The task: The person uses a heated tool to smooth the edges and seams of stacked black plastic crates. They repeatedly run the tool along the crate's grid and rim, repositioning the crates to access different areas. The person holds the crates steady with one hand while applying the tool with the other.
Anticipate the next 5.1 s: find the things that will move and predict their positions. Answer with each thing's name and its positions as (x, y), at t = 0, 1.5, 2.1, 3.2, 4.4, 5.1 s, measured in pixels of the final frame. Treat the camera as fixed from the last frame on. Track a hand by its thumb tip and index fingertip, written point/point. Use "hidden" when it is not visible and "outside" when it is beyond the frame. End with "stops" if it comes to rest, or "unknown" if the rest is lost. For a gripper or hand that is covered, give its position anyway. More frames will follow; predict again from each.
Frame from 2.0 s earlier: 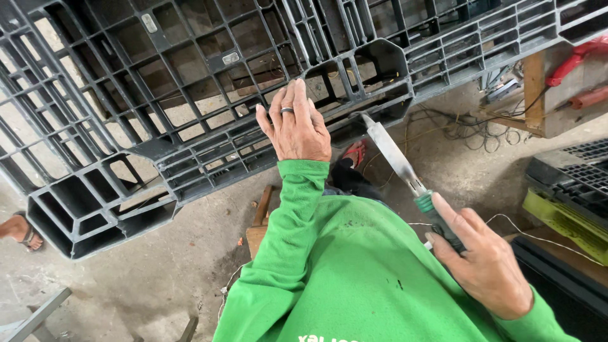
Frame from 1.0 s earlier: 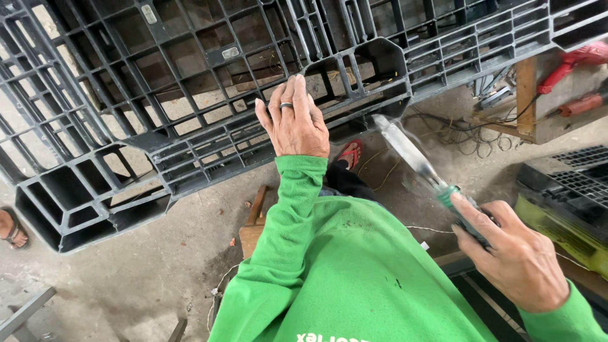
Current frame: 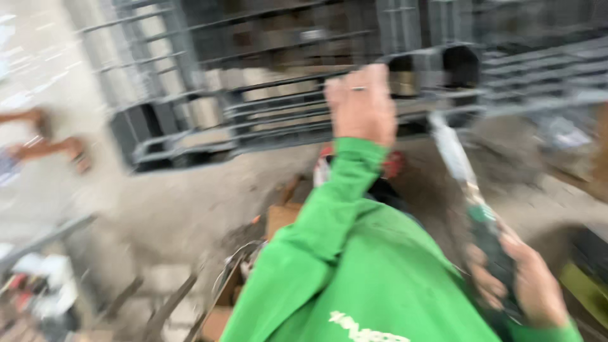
soldering iron with green handle: (477, 203) (352, 178) (255, 194) (290, 179) (184, 98) (187, 95)
left hand: (379, 97)/(374, 73) (176, 167)/(143, 175) (132, 151)/(94, 145) (173, 170)/(189, 165) (187, 144)/(208, 145) (199, 142)/(209, 142)
right hand: (509, 240)/(480, 210) (353, 225)/(353, 191) (264, 218)/(268, 195) (290, 223)/(307, 185) (206, 123)/(190, 98) (208, 117)/(190, 88)

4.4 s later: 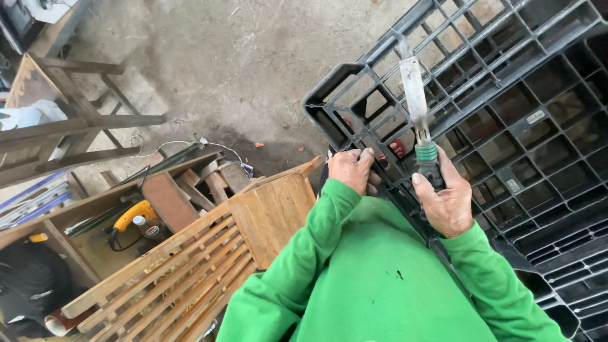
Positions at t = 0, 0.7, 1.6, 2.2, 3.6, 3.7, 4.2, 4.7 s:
left hand: (370, 149)/(377, 165) (372, 152)/(376, 159) (375, 145)/(359, 146) (379, 152)/(367, 146) (365, 145)/(315, 134) (367, 145)/(313, 132) (364, 146)/(313, 130) (365, 163)/(370, 163)
right hand: (414, 176)/(426, 144) (421, 176)/(438, 144) (421, 177)/(431, 148) stops

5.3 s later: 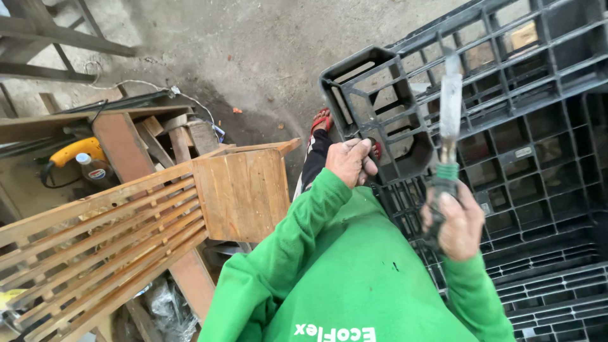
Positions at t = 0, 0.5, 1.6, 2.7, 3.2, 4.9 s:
soldering iron with green handle: (447, 161) (492, 241) (455, 183) (459, 168) (466, 173) (448, 170)
right hand: (444, 196)/(438, 178) (488, 290)/(508, 246) (475, 214)/(474, 177) (492, 197)/(470, 155) (487, 203)/(483, 161) (466, 201)/(458, 166)

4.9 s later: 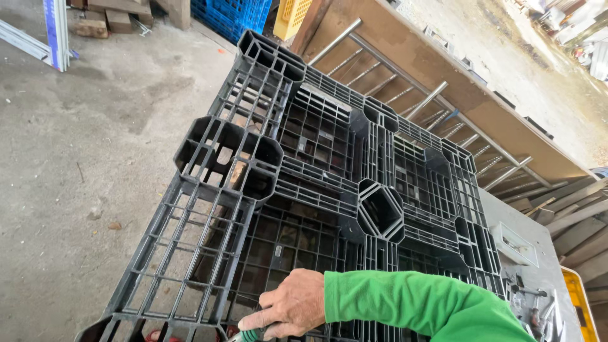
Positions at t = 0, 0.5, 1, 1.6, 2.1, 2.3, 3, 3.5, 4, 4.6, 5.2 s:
soldering iron with green handle: (239, 338) (266, 328) (290, 319) (282, 323) (277, 319) (278, 318) (258, 331) outside outside outside outside
right hand: (271, 339)/(242, 326) (280, 335)/(251, 326) outside/(293, 326) (304, 328)/(288, 307) (298, 325)/(284, 305) (299, 324)/(284, 305) (286, 340)/(254, 317) outside outside outside outside

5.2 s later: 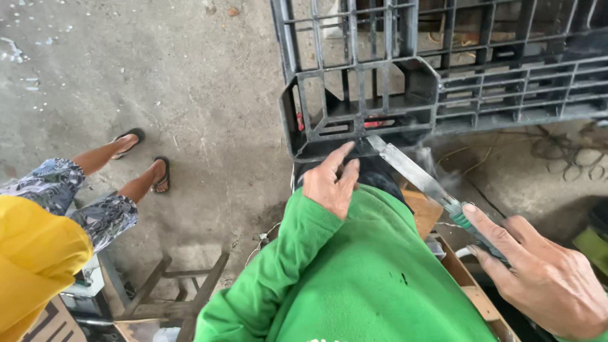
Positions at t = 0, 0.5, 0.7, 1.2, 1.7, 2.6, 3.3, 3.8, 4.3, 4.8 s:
soldering iron with green handle: (453, 206) (411, 224) (398, 234) (429, 237) (442, 203) (420, 198) (459, 197) (485, 196) (467, 192) (463, 187)
left hand: (356, 166)/(352, 145) (352, 166)/(357, 141) (352, 167)/(359, 142) (345, 161)/(342, 144) (334, 163)/(326, 144) (313, 130)/(314, 98) (306, 89)/(298, 56) (300, 107)/(269, 83) (338, 95)/(335, 73) (333, 88)/(329, 63)
right hand: (479, 261)/(475, 207) (412, 273)/(428, 229) (391, 279)/(413, 235) (437, 272)/(435, 248) (461, 228)/(448, 218) (463, 205)/(448, 194) unknown

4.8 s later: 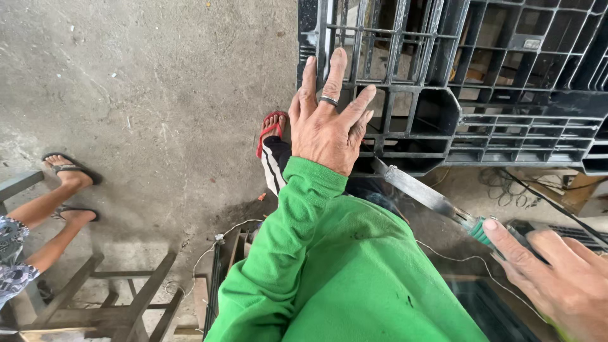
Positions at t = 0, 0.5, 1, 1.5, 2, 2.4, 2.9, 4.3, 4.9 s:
soldering iron with green handle: (472, 224) (450, 252) (431, 238) (428, 237) (458, 247) (445, 237) (440, 241) (405, 255) (382, 268)
left hand: (368, 113)/(374, 88) (346, 118)/(347, 94) (351, 130)/(333, 104) (350, 133)/(337, 109) (369, 183)/(364, 163) (376, 189)/(376, 164) (369, 194)/(374, 166) (423, 115)/(449, 80) (425, 117)/(450, 80)
right hand: (507, 263)/(490, 224) (461, 294)/(455, 263) (452, 267)/(434, 260) (448, 264)/(430, 258) (468, 291)/(475, 251) (475, 292)/(462, 261) (453, 299)/(456, 257) (415, 313)/(415, 266) (389, 307)/(389, 284)

